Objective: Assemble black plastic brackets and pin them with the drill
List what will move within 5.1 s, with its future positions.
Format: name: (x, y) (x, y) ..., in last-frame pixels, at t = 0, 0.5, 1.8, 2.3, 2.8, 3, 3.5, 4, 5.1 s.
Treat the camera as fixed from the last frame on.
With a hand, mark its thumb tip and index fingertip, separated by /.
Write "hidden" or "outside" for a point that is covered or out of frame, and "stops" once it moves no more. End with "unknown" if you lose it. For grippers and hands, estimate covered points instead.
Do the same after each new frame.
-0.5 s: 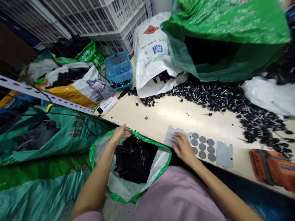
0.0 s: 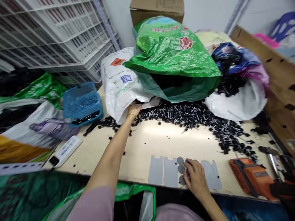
left hand: (141, 106)/(138, 104) (143, 100)/(141, 97) (156, 132)/(151, 123) stops
right hand: (186, 172)/(184, 164) (187, 170)/(183, 163) (221, 65)/(214, 60) unknown

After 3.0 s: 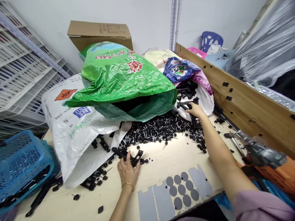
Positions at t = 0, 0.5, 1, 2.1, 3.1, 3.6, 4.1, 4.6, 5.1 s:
long black bracket body: hidden hidden hidden hidden (175, 175) (173, 173) (182, 175) (185, 173) (182, 178)
short black ball-end link: (137, 158) (136, 161) (137, 162) (138, 159) (139, 157) (153, 179) (157, 178) (163, 178) (175, 177)
left hand: (138, 161)/(129, 152) (136, 162)/(128, 153) (136, 162)/(129, 153) (138, 161)/(130, 153) (140, 162)/(132, 154) (153, 186)/(150, 177) (158, 184)/(156, 176) (167, 179)/(163, 171) (177, 179)/(173, 170)
right hand: (186, 112)/(188, 104) (177, 90)/(184, 83) (176, 88)/(182, 84) (157, 112)/(157, 111) (185, 166)/(181, 160) (187, 174)/(183, 168) (186, 182)/(181, 173) (188, 181)/(185, 169) (186, 187)/(179, 170)

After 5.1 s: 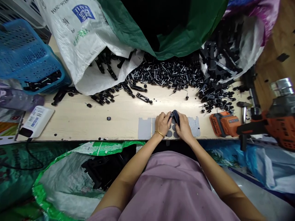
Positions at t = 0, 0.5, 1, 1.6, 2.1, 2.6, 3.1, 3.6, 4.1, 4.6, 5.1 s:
long black bracket body: (176, 118) (177, 118) (177, 117) (176, 118) (177, 117) (176, 116) (174, 115) (165, 118) (176, 122) (178, 135) (180, 138)
black forked bracket arm: hidden hidden hidden hidden hidden hidden hidden (230, 61) (194, 100) (194, 112) (195, 113)
left hand: (171, 118)/(171, 111) (172, 116)/(171, 110) (173, 116)/(172, 110) (174, 115)/(174, 109) (174, 114)/(174, 108) (174, 114)/(174, 107) (168, 115)/(168, 103) (165, 120)/(169, 116) (176, 126)/(176, 121) (176, 140)/(176, 136) (178, 143)/(177, 136)
right hand: (177, 124)/(176, 112) (178, 125)/(176, 111) (178, 124)/(176, 111) (178, 124)/(176, 110) (177, 122)/(176, 108) (176, 122)/(176, 108) (178, 118)/(177, 105) (221, 72)/(224, 69) (184, 110)/(178, 114) (184, 121)/(181, 127) (183, 127)/(183, 133)

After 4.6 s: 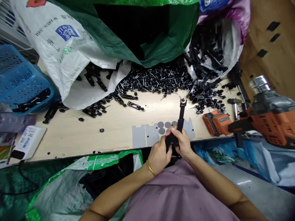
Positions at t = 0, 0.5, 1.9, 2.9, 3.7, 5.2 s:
long black bracket body: (171, 141) (172, 144) (175, 139) (163, 122) (158, 124) (156, 122)
black forked bracket arm: (181, 117) (181, 118) (189, 113) (187, 123) (179, 125) (184, 120)
left hand: (169, 145)/(169, 141) (171, 148)/(170, 142) (173, 147)/(176, 142) (162, 127)/(165, 118) (169, 139)/(171, 129) (144, 120)/(142, 116)
right hand: (173, 127)/(171, 133) (172, 133)/(174, 139) (181, 118)/(180, 129) (170, 127)/(169, 118) (180, 109)/(180, 102) (168, 118)/(170, 118)

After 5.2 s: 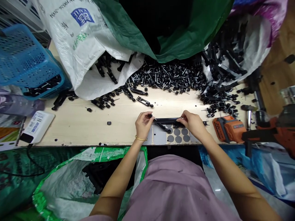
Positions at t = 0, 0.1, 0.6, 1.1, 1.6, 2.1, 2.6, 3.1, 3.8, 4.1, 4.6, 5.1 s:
long black bracket body: (166, 121) (166, 121) (169, 122) (167, 121) (167, 122) (167, 121) (168, 119) (170, 146) (178, 141) (179, 136) (186, 148) (186, 150)
short black ball-end link: (163, 128) (163, 128) (163, 129) (163, 127) (157, 127) hidden hidden hidden (183, 166) (182, 159) (188, 166) hidden
black forked bracket arm: (196, 123) (196, 123) (196, 126) (197, 126) (196, 127) (196, 128) (196, 125) (197, 126) (197, 113) (196, 110) (214, 127) (233, 140)
left hand: (154, 118)/(152, 114) (153, 119)/(151, 115) (157, 125)/(160, 122) (163, 125)/(152, 113) (162, 129)/(150, 114) (161, 131)/(152, 117) (161, 129)/(153, 114) (180, 133)/(178, 145) (175, 126)/(184, 135) (177, 126)/(181, 126) (186, 158)/(184, 140) (193, 173)/(187, 144)
right hand: (179, 119)/(181, 118) (180, 120)/(182, 121) (183, 128)/(182, 119) (182, 128)/(179, 119) (181, 128)/(178, 119) (181, 127)/(180, 118) (183, 126)/(181, 117) (186, 141)/(182, 133) (190, 120)/(183, 125) (193, 116)/(186, 124) (199, 135)/(191, 144) (207, 153)/(196, 156)

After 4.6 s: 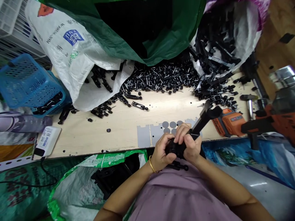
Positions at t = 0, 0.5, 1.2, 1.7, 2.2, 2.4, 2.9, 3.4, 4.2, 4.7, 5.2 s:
long black bracket body: (175, 148) (174, 150) (176, 129) (166, 136) (161, 144) (165, 150) (163, 169) (166, 163) (160, 167) (171, 124) (161, 111)
black forked bracket arm: (201, 123) (221, 135) (200, 115) (186, 135) (182, 147) (182, 150) (180, 165) (183, 162) (175, 172) (180, 120) (172, 109)
left hand: (175, 158)/(176, 140) (183, 173)/(177, 143) (170, 144)/(173, 125) (166, 146)/(168, 127) (162, 158)/(172, 138) (172, 160)/(174, 133) (173, 190)/(169, 159) (170, 173)/(171, 147) (163, 182)/(165, 147) (177, 128)/(173, 114) (174, 115)/(171, 103)
right hand: (185, 134)/(180, 144) (190, 152)/(185, 155) (199, 110)/(189, 121) (191, 137)/(190, 131) (190, 144)/(193, 140) (184, 153)/(190, 151) (172, 176)/(182, 176) (183, 162)/(185, 157) (170, 183)/(176, 180) unknown

